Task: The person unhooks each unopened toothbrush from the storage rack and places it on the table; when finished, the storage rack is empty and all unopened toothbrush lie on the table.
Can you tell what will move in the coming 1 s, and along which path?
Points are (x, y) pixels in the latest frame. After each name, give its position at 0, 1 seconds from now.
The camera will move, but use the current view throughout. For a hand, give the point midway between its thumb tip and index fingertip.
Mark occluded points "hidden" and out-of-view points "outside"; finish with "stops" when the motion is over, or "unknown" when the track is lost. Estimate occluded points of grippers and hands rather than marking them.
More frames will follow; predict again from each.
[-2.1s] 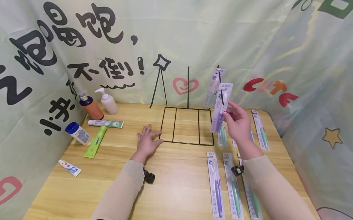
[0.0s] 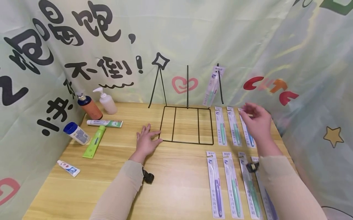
right hand: (247, 106) (220, 89)

